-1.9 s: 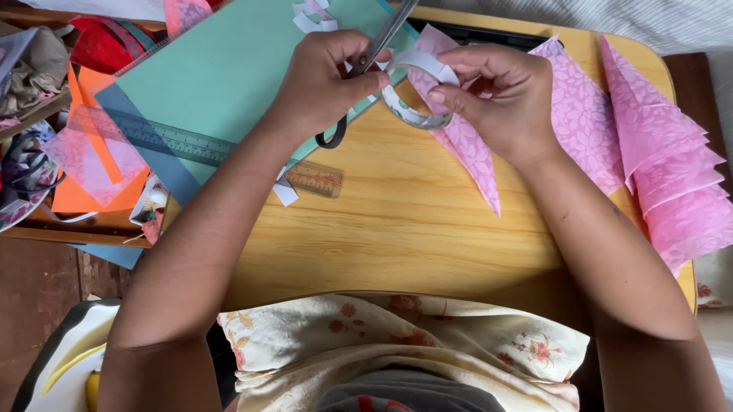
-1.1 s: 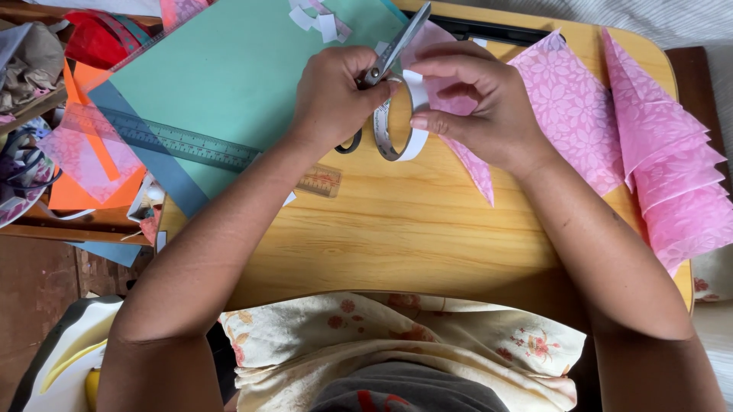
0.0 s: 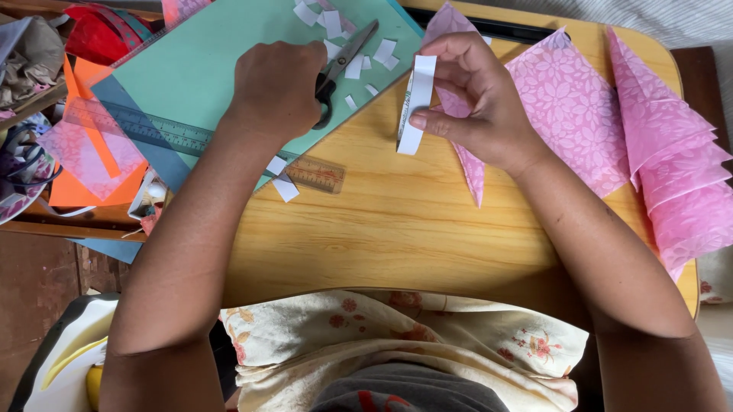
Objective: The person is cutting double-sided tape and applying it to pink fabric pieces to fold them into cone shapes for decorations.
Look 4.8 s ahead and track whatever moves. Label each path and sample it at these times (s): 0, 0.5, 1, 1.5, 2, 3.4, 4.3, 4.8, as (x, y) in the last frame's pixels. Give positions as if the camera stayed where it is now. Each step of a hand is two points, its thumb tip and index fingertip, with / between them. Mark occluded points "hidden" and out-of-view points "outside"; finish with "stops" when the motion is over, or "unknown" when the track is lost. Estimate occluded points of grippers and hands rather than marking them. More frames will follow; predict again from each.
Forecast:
black-handled scissors: (341, 62) (311, 39) (350, 93) (358, 86) (362, 87) (378, 67) (376, 77) (376, 77)
roll of white double-sided tape: (416, 106) (415, 105) (406, 118) (403, 119) (405, 119) (389, 71) stops
small white piece of tape: hidden hidden hidden hidden hidden (471, 50) (509, 90) (496, 83)
left hand: (288, 102)/(302, 85) (275, 90)/(304, 33) (295, 120)/(348, 78) (298, 108)/(353, 69) (298, 115)/(356, 79) (335, 98)/(343, 88) (503, 89)/(504, 81) (481, 70)/(482, 78)
right hand: (410, 120)/(424, 57) (418, 123)/(427, 53) (408, 141)/(412, 68) (406, 141)/(407, 69) (410, 141)/(419, 71) (480, 120)/(481, 48) (523, 149)/(520, 85) (488, 139)/(495, 92)

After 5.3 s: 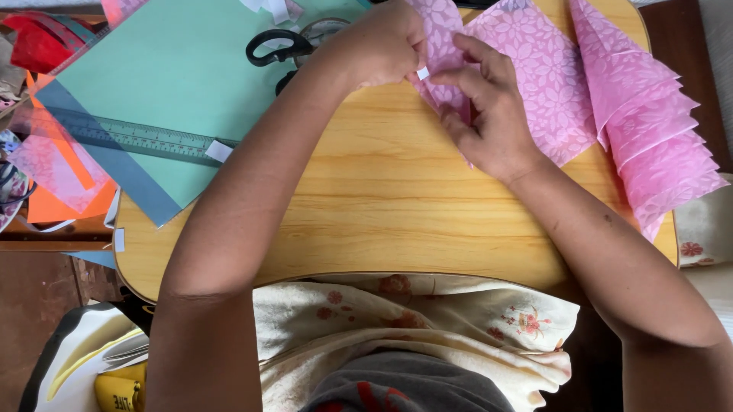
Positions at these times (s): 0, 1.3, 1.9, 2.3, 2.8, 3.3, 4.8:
left hand: (396, 58)/(422, 75) (415, 75)/(412, 67) (426, 88)/(417, 64) (417, 77)/(417, 64) (426, 78)/(408, 35) (425, 71)/(418, 63) (406, 62)/(414, 72)
right hand: (447, 113)/(433, 80) (442, 103)/(427, 95) (445, 103)/(426, 95) (447, 105)/(427, 95) (447, 108)/(426, 89) (447, 111)/(426, 89) (439, 100)/(423, 91)

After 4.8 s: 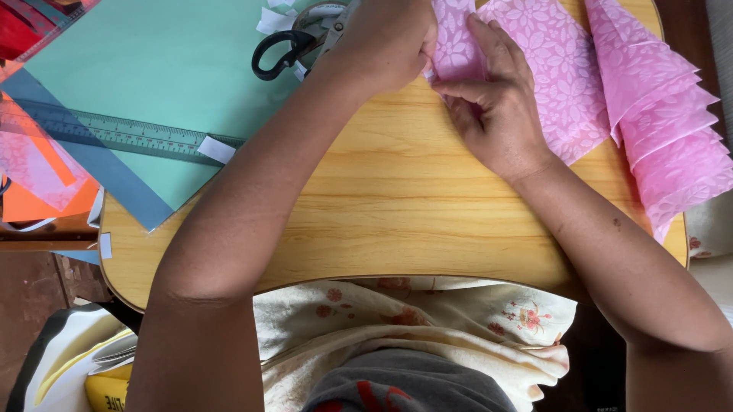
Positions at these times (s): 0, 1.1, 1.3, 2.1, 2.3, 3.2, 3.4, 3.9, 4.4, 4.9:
pink fabric piece folded into a cone: (455, 53) (454, 51) (454, 50) (483, 44) (487, 46) (479, 57) (476, 57) (485, 55) (492, 64) (519, 45)
small white piece of tape: hidden (427, 75) (432, 71) (451, 54) (455, 60) (483, 51) (485, 45) (490, 31) (505, 54) (507, 70)
left hand: (412, 52)/(421, 64) (422, 56)/(423, 66) (419, 59)/(419, 67) (455, 39)/(429, 50) (457, 48)/(446, 60) (479, 38)/(473, 57) (470, 21)/(477, 41) (475, 31)/(479, 44) (489, 54)/(493, 64) (483, 66)/(491, 81)
right hand: (449, 94)/(432, 85) (448, 96)/(432, 86) (446, 95)/(431, 85) (477, 72)/outside (474, 77)/outside (485, 65)/(487, 40) (459, 83)/(474, 31) (509, 52)/(505, 44) (505, 71)/(505, 64) (511, 80)/(504, 81)

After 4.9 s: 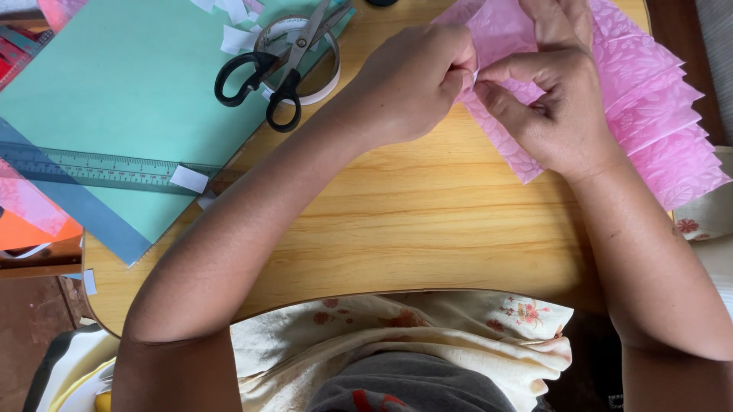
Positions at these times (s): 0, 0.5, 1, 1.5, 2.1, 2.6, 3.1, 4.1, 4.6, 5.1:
pink fabric piece folded into a cone: (487, 48) (488, 48) (488, 44) (488, 44) (468, 36) (489, 36) (480, 45) (470, 49) (439, 87) (429, 120)
small white piece of tape: (474, 78) (474, 81) (472, 81) (475, 80) (544, 49) (470, 65) (470, 65) (470, 65) (470, 65) hidden
left hand: (452, 72)/(462, 86) (450, 76)/(463, 89) (449, 74)/(460, 91) (455, 75)/(461, 90) (427, 11)/(440, 20) (436, 13)/(450, 14) (436, 20)/(446, 28) (454, 44)/(441, 45) (440, 68)/(446, 83) (438, 59)/(426, 56)
right hand: (481, 86)/(474, 87) (484, 85)/(466, 87) (483, 85)/(466, 85) (478, 80)/(475, 91) (567, 51)/(549, 80) (547, 10)/(477, 16) (524, 26)/(452, 83) (458, 74)/(446, 82) (519, 60)/(511, 10) (438, 103)/(438, 74)

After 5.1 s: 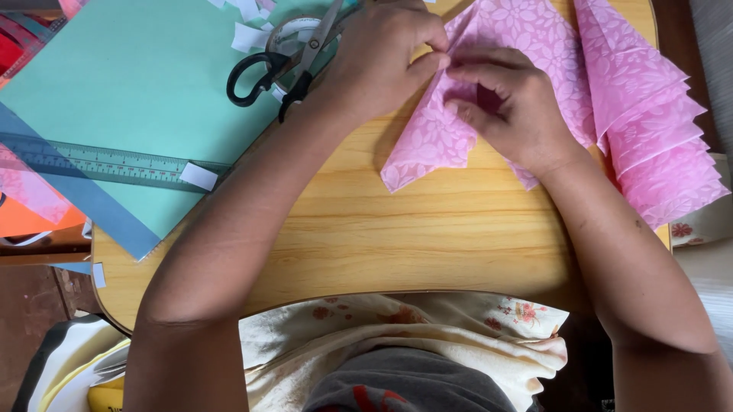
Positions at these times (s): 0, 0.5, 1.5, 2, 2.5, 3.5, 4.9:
pink fabric piece folded into a cone: (438, 120) (442, 126) (472, 118) (464, 125) (469, 139) (475, 167) (475, 168)
left hand: (448, 59)/(437, 56) (424, 102)/(429, 44) (455, 50)/(431, 31) (424, 30)/(444, 16) (442, 8)/(439, 10) (440, 33)/(445, 13) (432, 41)/(438, 24)
right hand: (447, 104)/(448, 74) (450, 123)/(444, 78) (462, 82)/(477, 39) (445, 107)/(473, 21) (458, 117)/(464, 13) (450, 110)/(451, 46) (446, 117)/(444, 59)

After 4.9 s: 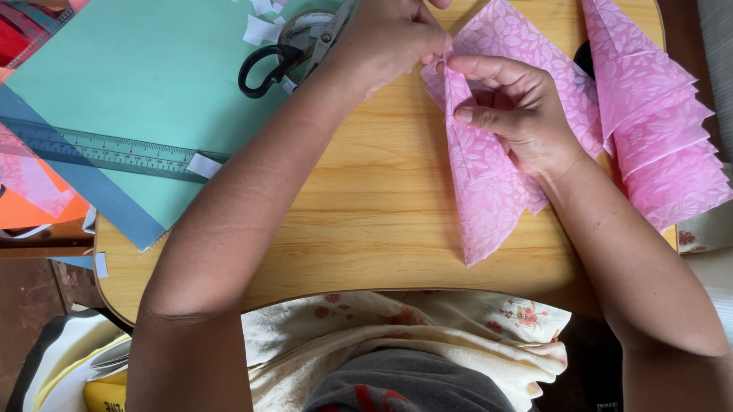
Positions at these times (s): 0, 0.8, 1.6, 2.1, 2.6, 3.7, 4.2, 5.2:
black-handled scissors: (309, 54) (288, 72) (148, 44) (250, 73) (240, 36) (159, 112) (186, 137) (193, 149)
roll of white double-sided tape: (308, 41) (308, 41) (352, 42) (376, 81) (362, 98) (356, 116) (352, 126) (347, 136)
pink fabric piece folded into a cone: (483, 169) (462, 199) (439, 190) stops
left hand: (442, 43)/(448, 27) (289, 94)/(275, 55) (269, 20)/outside (370, 99)/(343, 28) (331, 72)/(323, 15) (168, 133)/(242, 68) (219, 131)/(288, 78) (217, 121)/(297, 88)
right hand: (454, 119)/(453, 62) (437, 120)/(420, 86) (370, 27)/(361, 14) (412, 39)/(401, 26) (390, 120)/(371, 41) (372, 122)/(362, 62) (368, 132)/(354, 73) (362, 140)/(343, 89)

